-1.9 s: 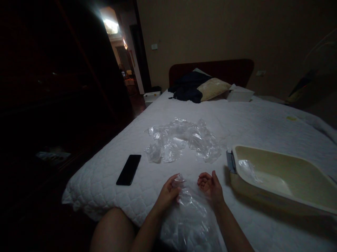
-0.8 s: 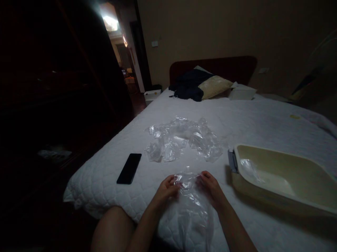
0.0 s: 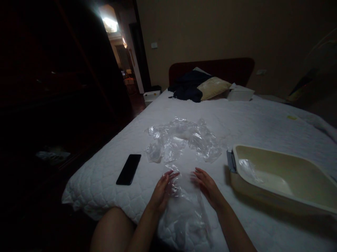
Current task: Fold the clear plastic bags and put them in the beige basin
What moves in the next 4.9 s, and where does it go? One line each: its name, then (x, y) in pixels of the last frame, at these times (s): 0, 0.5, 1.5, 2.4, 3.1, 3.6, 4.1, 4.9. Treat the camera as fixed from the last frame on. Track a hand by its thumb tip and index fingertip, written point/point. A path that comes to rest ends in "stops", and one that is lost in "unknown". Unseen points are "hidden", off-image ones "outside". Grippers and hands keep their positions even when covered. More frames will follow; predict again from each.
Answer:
clear plastic bag: (185, 209) (188, 207) (190, 206) (194, 201) (191, 203) (190, 200) (190, 205) (190, 208)
left hand: (169, 175)/(172, 172) (172, 175)/(174, 179) (174, 181)/(169, 173) (176, 187)/(178, 181) (167, 175)/(166, 172) (173, 171)/(171, 170) (173, 173)/(171, 172) (172, 178)/(172, 176)
right hand: (200, 174)/(196, 169) (198, 174)/(198, 174) (201, 172)/(203, 170) (213, 171)/(211, 170) (211, 178)/(211, 177) (201, 172)/(201, 174) (201, 174)/(200, 172) (201, 181)/(201, 179)

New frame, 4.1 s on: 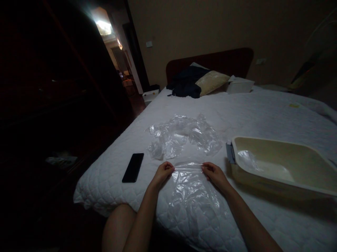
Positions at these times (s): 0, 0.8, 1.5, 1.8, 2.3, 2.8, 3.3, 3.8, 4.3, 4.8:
clear plastic bag: (193, 197) (193, 200) (191, 200) (187, 202) (192, 200) (192, 198) (192, 190) (189, 189) (192, 192) (192, 194)
left hand: (175, 168)/(173, 168) (174, 173)/(174, 171) (164, 171)/(166, 167) (172, 170)/(176, 169) (166, 173)/(168, 173) (171, 178)/(171, 178) (178, 174)/(176, 169) (175, 173)/(173, 173) (178, 181)/(177, 175) (175, 179)/(176, 177)
right hand: (202, 168)/(201, 166) (203, 174)/(202, 172) (214, 175)/(209, 176) (193, 167)/(191, 165) (211, 171)/(211, 170) (202, 175)/(202, 173) (204, 169)/(206, 169) (204, 177)/(203, 171) (206, 175)/(206, 175) (207, 176)/(207, 174)

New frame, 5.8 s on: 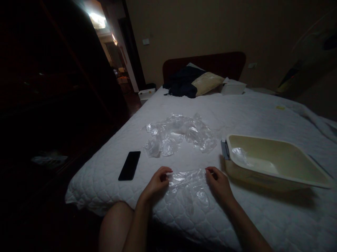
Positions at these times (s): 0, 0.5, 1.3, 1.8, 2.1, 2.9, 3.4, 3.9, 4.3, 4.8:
clear plastic bag: (188, 187) (183, 193) (188, 186) (190, 182) (189, 179) (190, 189) (189, 190) (186, 189) (186, 187) (188, 179)
left hand: (168, 180)/(171, 173) (171, 172)/(173, 173) (173, 178)/(171, 180) (177, 178)/(175, 174) (175, 176)/(174, 177) (170, 182)/(174, 181) (163, 189)/(167, 172) (166, 185)/(167, 185) (170, 182)/(170, 183) (172, 183)/(171, 184)
right hand: (207, 171)/(206, 171) (189, 168)/(187, 168) (201, 172)/(202, 173) (203, 171)/(205, 172) (203, 170)/(202, 169) (210, 182)/(208, 183) (214, 190)/(208, 190) (207, 182)/(203, 180) (183, 202)/(179, 196) (184, 190)/(180, 187)

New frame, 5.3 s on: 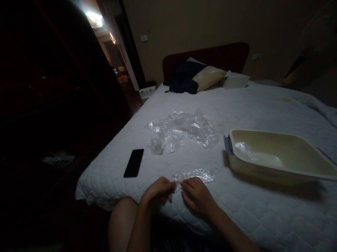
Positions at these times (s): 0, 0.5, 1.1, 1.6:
left hand: (177, 181)/(173, 194) (176, 172)/(180, 174) (171, 170)/(176, 173) (184, 167)/(184, 167)
right hand: (184, 192)/(180, 185) (191, 180)/(187, 176) (216, 169)/(213, 168) (206, 185)/(206, 187)

